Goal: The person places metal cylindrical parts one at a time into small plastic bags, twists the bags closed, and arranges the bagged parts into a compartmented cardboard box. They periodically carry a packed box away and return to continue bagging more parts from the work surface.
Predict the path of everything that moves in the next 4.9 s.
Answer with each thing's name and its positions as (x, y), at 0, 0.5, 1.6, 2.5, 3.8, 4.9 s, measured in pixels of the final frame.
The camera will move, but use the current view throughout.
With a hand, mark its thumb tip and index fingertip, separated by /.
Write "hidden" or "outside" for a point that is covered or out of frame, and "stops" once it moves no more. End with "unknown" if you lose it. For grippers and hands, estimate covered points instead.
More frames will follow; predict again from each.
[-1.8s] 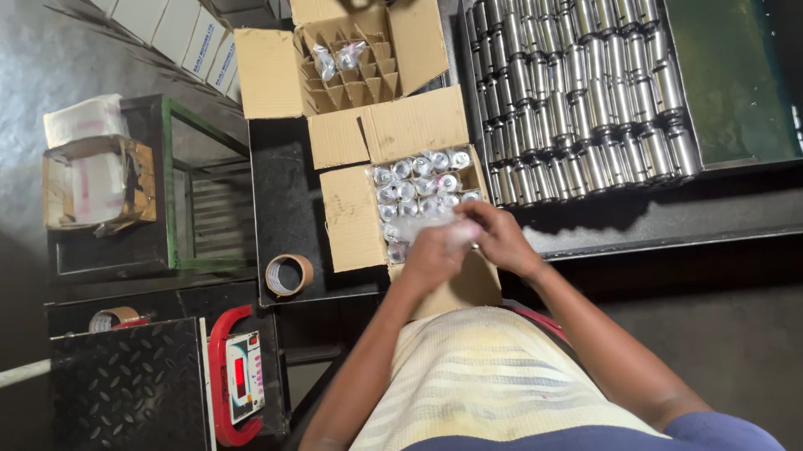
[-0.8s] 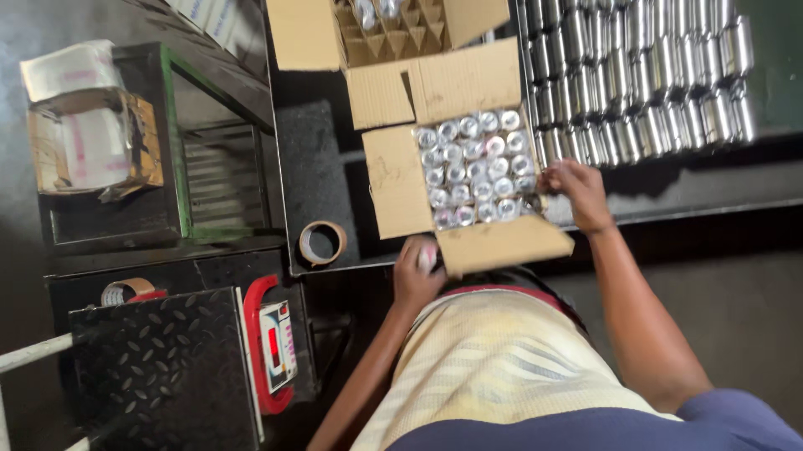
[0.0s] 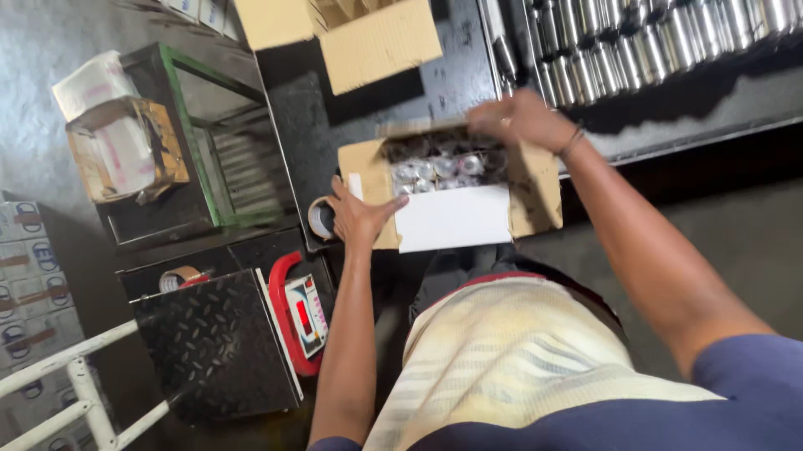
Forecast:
white cardboard box full of parts: (449, 188) (444, 187) (462, 182) (457, 187) (465, 161) (436, 194)
brown packing tape roll: (326, 218) (326, 218) (453, 156) hidden (478, 253) (341, 212)
bundle of small plastic bags: (355, 190) (409, 211) (463, 207) (440, 217) (418, 287) (412, 275)
left hand: (403, 201)/(331, 176) (429, 202)/(425, 163) (476, 198)/(454, 178) (477, 188)/(436, 191) (438, 269)/(432, 268) (415, 283)/(417, 279)
right hand: (481, 131)/(478, 128) (511, 187)/(531, 157) (459, 170)/(456, 163) (426, 138)/(432, 133) (458, 235)/(462, 242) (434, 91)/(422, 109)

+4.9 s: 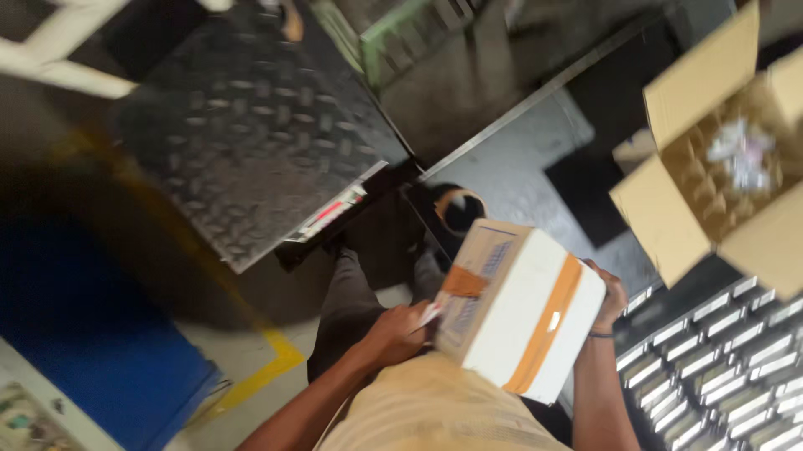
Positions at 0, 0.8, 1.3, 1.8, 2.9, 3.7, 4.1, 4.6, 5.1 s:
white cardboard box full of parts: (521, 311) (262, 134) (247, 144) (329, 306) outside outside outside hidden hidden
bundle of small plastic bags: (429, 313) (229, 273) (146, 142) hidden outside outside outside outside outside
left hand: (426, 322)/(425, 316) (235, 249)/(238, 250) (170, 124)/(175, 113) (316, 302)/(321, 293) outside outside outside outside outside
right hand: (605, 267)/(580, 256) (353, 111)/(356, 113) (273, 30)/(260, 45) (271, 293)/(244, 272) outside outside outside outside outside

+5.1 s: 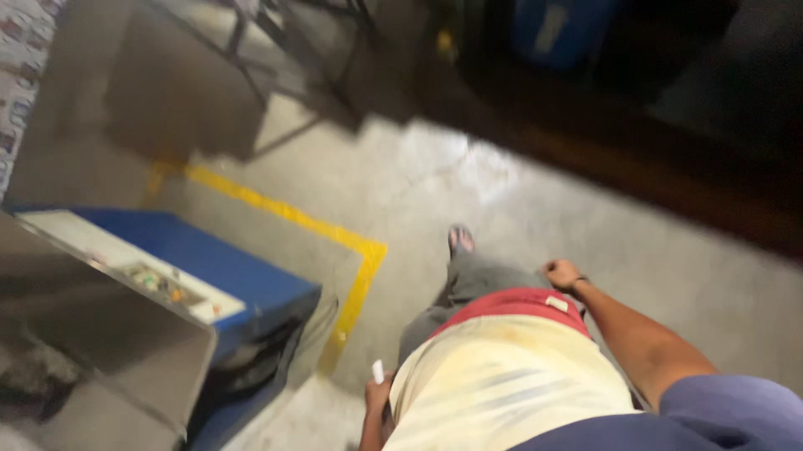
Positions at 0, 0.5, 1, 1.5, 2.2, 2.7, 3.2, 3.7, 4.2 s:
bundle of small plastic bags: (378, 375) (332, 180) outside outside outside outside outside outside outside
left hand: (395, 359)/(395, 365) (346, 153)/(348, 160) outside outside outside outside outside outside outside
right hand: (529, 265)/(529, 267) outside outside outside outside outside outside outside outside

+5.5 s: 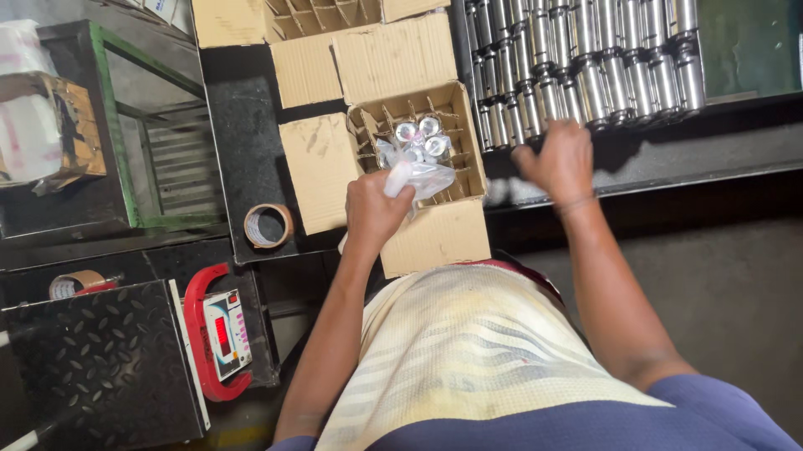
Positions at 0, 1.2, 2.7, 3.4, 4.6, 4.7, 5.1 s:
bundle of small plastic bags: (391, 188) (369, 252) (397, 188) (465, 208) (419, 191) (393, 191) (399, 196)
clear plastic bag 3: (424, 178) (399, 164) hidden hidden hidden hidden hidden
clear plastic bag 4: hidden hidden (395, 180) (418, 188) hidden hidden hidden
clear plastic bag 5: hidden hidden hidden hidden (450, 213) (419, 196) (437, 189)
left hand: (416, 183)/(404, 183) (363, 216)/(365, 223) (419, 187)/(409, 185) (459, 200)/(464, 195) (438, 194)/(431, 189) (415, 193)/(406, 191) (422, 190)/(408, 201)
right hand: (515, 153)/(537, 125) (410, 163)/(413, 155) (498, 173)/(525, 140) (474, 201)/(466, 188) (471, 195)/(468, 156) (515, 173)/(526, 147) (739, 101)/(726, 91)

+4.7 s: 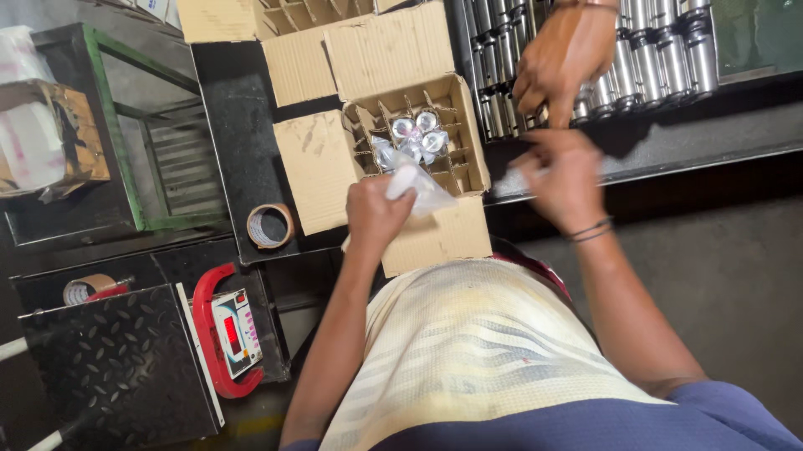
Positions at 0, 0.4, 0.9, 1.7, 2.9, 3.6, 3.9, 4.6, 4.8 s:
bundle of small plastic bags: (397, 187) (403, 193) (408, 190) (394, 216) (376, 179) (394, 216) (367, 256) (412, 219) (398, 173)
clear plastic bag 5: (423, 190) (441, 184) (451, 179) (443, 162) hidden hidden hidden hidden hidden
metal cylindrical part 6: hidden hidden hidden hidden hidden (442, 218) (388, 202) hidden hidden
clear plastic bag 6: hidden hidden hidden hidden (415, 178) (434, 213) (386, 204) hidden hidden
clear plastic bag 7: hidden hidden hidden hidden hidden hidden hidden (406, 170) (444, 188)
left hand: (419, 188)/(410, 185) (425, 186)/(412, 197) (431, 180)/(419, 192) (392, 176)/(398, 181) (406, 179)/(398, 183) (396, 191)/(403, 188) (353, 226)/(362, 221) (392, 186)/(396, 173) (426, 180)/(418, 181)
right hand: (522, 164)/(533, 136) (762, 79)/(747, 68) (572, 118)/(611, 91) (447, 183)/(447, 161) (504, 149)/(528, 117) (439, 196)/(426, 195) (401, 222)/(377, 196) (422, 181)/(427, 175) (451, 193)/(451, 168)

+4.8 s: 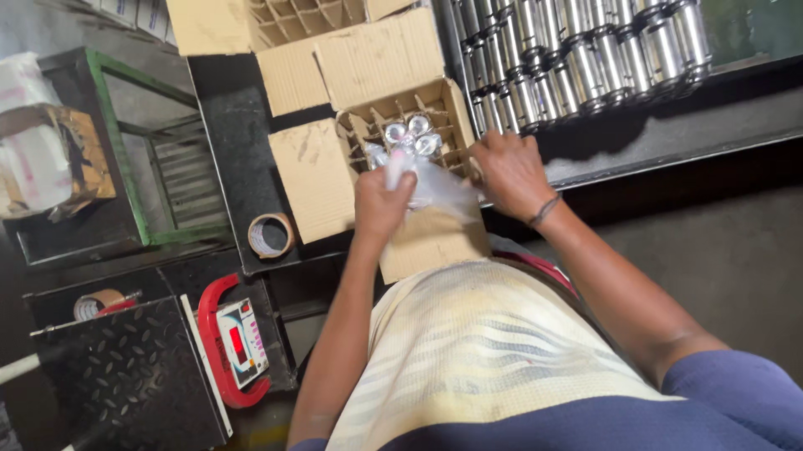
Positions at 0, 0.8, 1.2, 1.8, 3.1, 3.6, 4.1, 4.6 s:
bundle of small plastic bags: (393, 175) (443, 198) (361, 251) (414, 216) (358, 225) (366, 242) (433, 190) (396, 183)
metal cylindrical part 7: hidden (432, 169) (374, 185) hidden hidden hidden (372, 192) (372, 192)
clear plastic bag 7: (439, 188) (402, 159) (371, 187) hidden hidden hidden (372, 192) (372, 192)
clear plastic bag 8: hidden hidden hidden (398, 179) (368, 166) stops
left hand: (420, 181)/(413, 182) (438, 188)/(444, 176) (338, 214)/(349, 224) (387, 191)/(392, 180) (336, 186)/(350, 196) (369, 214)/(374, 209) (421, 167)/(427, 155) (424, 180)/(418, 182)
right hand: (445, 192)/(445, 168) (464, 185)/(462, 167) (384, 189)/(377, 170) (412, 175)/(416, 173) (387, 174)/(381, 163) (364, 188)/(352, 161) (448, 165)/(451, 161) (475, 170)/(484, 138)

